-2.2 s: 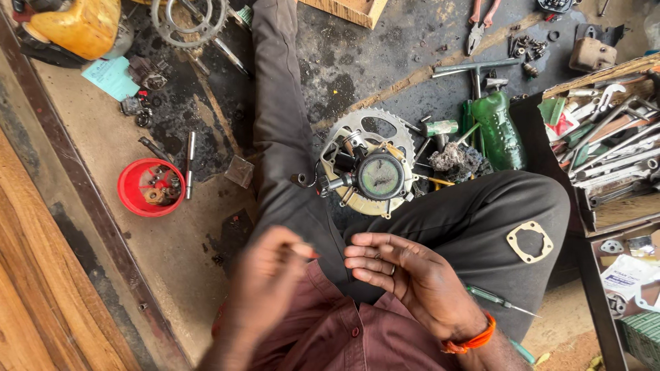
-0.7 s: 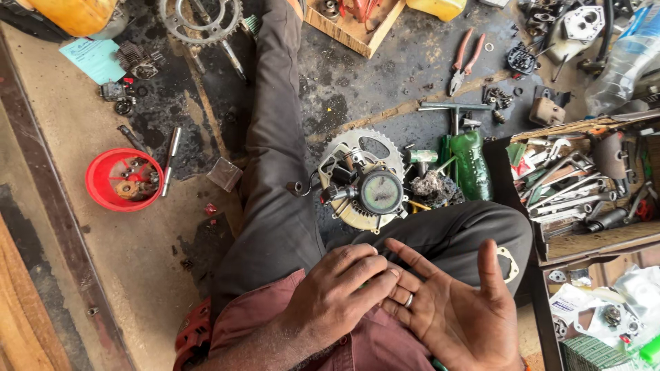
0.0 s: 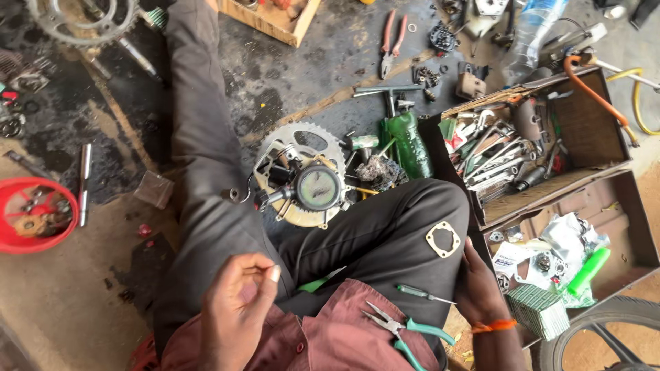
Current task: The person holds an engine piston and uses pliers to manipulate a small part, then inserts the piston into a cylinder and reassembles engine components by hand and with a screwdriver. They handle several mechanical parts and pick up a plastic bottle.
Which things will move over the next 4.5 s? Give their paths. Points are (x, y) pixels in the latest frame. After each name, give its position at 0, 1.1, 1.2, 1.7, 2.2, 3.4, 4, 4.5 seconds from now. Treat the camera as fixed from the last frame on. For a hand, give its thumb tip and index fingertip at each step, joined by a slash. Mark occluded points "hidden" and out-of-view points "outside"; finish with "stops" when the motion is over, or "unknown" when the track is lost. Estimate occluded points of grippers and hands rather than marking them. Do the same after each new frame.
small engine assembly with piston: (306, 184) (306, 184) (306, 184) (304, 183) (306, 170) (300, 154) (293, 140) (292, 137)
left hand: (276, 269)/(270, 263) (204, 215)/(216, 208) (198, 170)/(200, 166) (271, 154)/(264, 154) (269, 115)/(264, 121) (320, 185)/(320, 170) (323, 143)/(310, 111) (315, 130)/(305, 102)
right hand: (468, 243)/(443, 238) (364, 226)/(362, 217) (368, 208)/(364, 196) (365, 188)/(360, 183) (379, 195)/(369, 192) (347, 169)/(344, 167) (347, 163)/(343, 162) (462, 189)/(467, 192)

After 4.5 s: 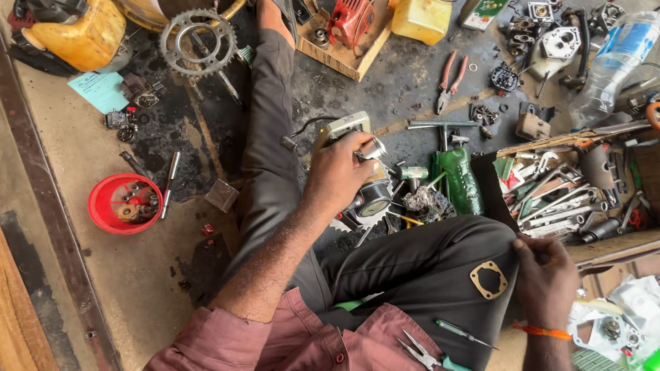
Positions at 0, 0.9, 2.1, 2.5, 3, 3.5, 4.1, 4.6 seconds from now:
small engine assembly with piston: (356, 170) (366, 164) (370, 162) (369, 161) (371, 161) (369, 165) (369, 164) (379, 172)
left hand: (377, 166)/(371, 140) (390, 158)/(388, 137) (392, 163)/(388, 138) (391, 162)/(388, 139) (395, 163)/(387, 138) (392, 168)/(388, 142) (392, 168)/(391, 148) (399, 178)/(397, 153)
right hand: (521, 239)/(527, 243) (404, 170)/(402, 171) (402, 164)/(399, 166) (401, 165)/(400, 166) (402, 163)/(402, 164) (416, 173)/(399, 165) (517, 205)/(502, 195) outside/(481, 355)

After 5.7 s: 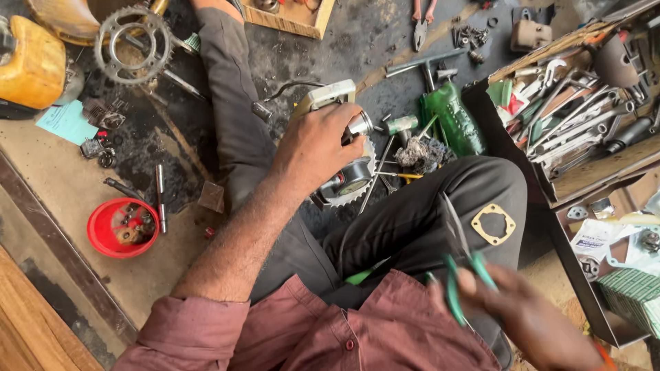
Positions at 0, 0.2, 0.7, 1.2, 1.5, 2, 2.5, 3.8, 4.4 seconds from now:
small engine assembly with piston: (338, 142) (335, 146) (333, 144) (332, 144) (333, 145) (334, 146) (333, 140) (316, 138) (314, 136)
green-handled needle-nose pliers: (462, 258) (412, 203) (401, 182) (405, 179) (403, 179) (402, 179) (391, 176) (388, 178) (368, 169)
left hand: (362, 141)/(356, 115) (362, 143)/(357, 115) (359, 145)/(353, 119) (360, 147)/(353, 120) (360, 147)/(353, 120) (362, 148)/(354, 118) (360, 145)/(354, 118) (337, 132)/(330, 104) (335, 131)/(329, 103)
right hand: (464, 283)/(449, 288) (418, 215)/(404, 237) (409, 189)/(405, 212) (404, 184)/(409, 214) (401, 185)/(409, 218) (404, 180)/(407, 215) (384, 193)/(407, 206) (404, 169)/(400, 206) (388, 159)/(386, 193)

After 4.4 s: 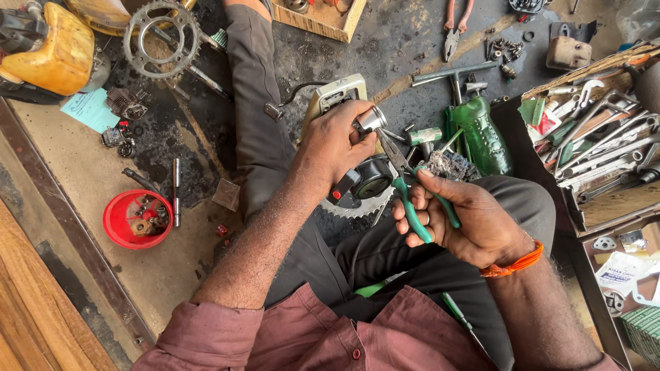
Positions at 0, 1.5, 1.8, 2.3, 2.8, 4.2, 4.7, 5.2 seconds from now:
green-handled needle-nose pliers: (405, 177) (417, 180) (412, 176) (412, 173) (411, 153) (401, 169) (402, 168) (451, 195)
right hand: (429, 170)/(425, 205) (423, 182)/(413, 210) (418, 181)/(413, 211) (410, 170)/(412, 208) (405, 175)/(417, 171) (433, 160)/(426, 193) (423, 148)/(421, 187) (459, 215)/(480, 221)

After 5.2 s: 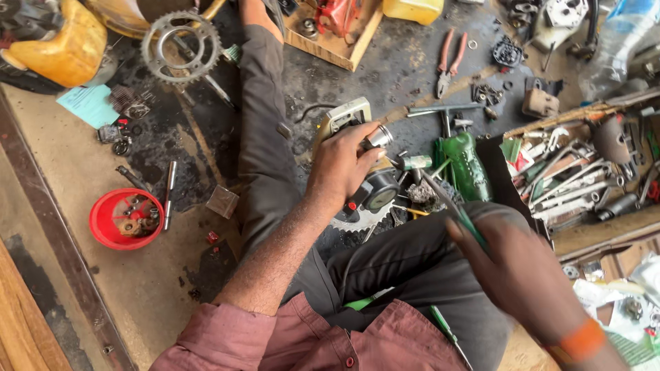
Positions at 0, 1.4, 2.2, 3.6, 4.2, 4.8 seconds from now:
small engine assembly with piston: (357, 157) (371, 246) (394, 313) (381, 315) (425, 327) (363, 163)
green-handled needle-nose pliers: (457, 213) (485, 303) stops
left hand: (383, 155)/(375, 123) (418, 282)/(421, 221) (397, 291)/(397, 247) (388, 310)/(390, 255) (397, 326)/(426, 307) (390, 160)/(379, 125)
right hand: (458, 235)/(475, 242) (358, 313)/(422, 249) (439, 337)/(441, 284) (410, 343)/(415, 281) (455, 347)/(459, 275) (361, 217)/(408, 162)

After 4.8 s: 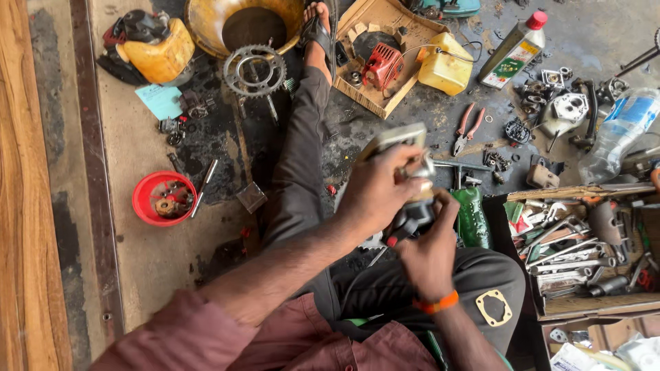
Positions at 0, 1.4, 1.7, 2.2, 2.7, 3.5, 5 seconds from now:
small engine assembly with piston: (400, 185) (384, 197) (390, 196) (382, 196) (393, 201) (400, 203) (387, 204)
left hand: (425, 184)/(420, 156) (389, 214)/(383, 182) (387, 217)/(375, 187) (379, 215)/(364, 190) (397, 211)/(385, 187) (375, 192)/(378, 173) (362, 203)/(354, 191)
right hand: (387, 234)/(436, 192) (389, 251)/(424, 210) (477, 275)/(511, 240) (508, 309)/(534, 292) (458, 286)/(500, 259) (388, 247)/(418, 196) (383, 245)/(413, 199)

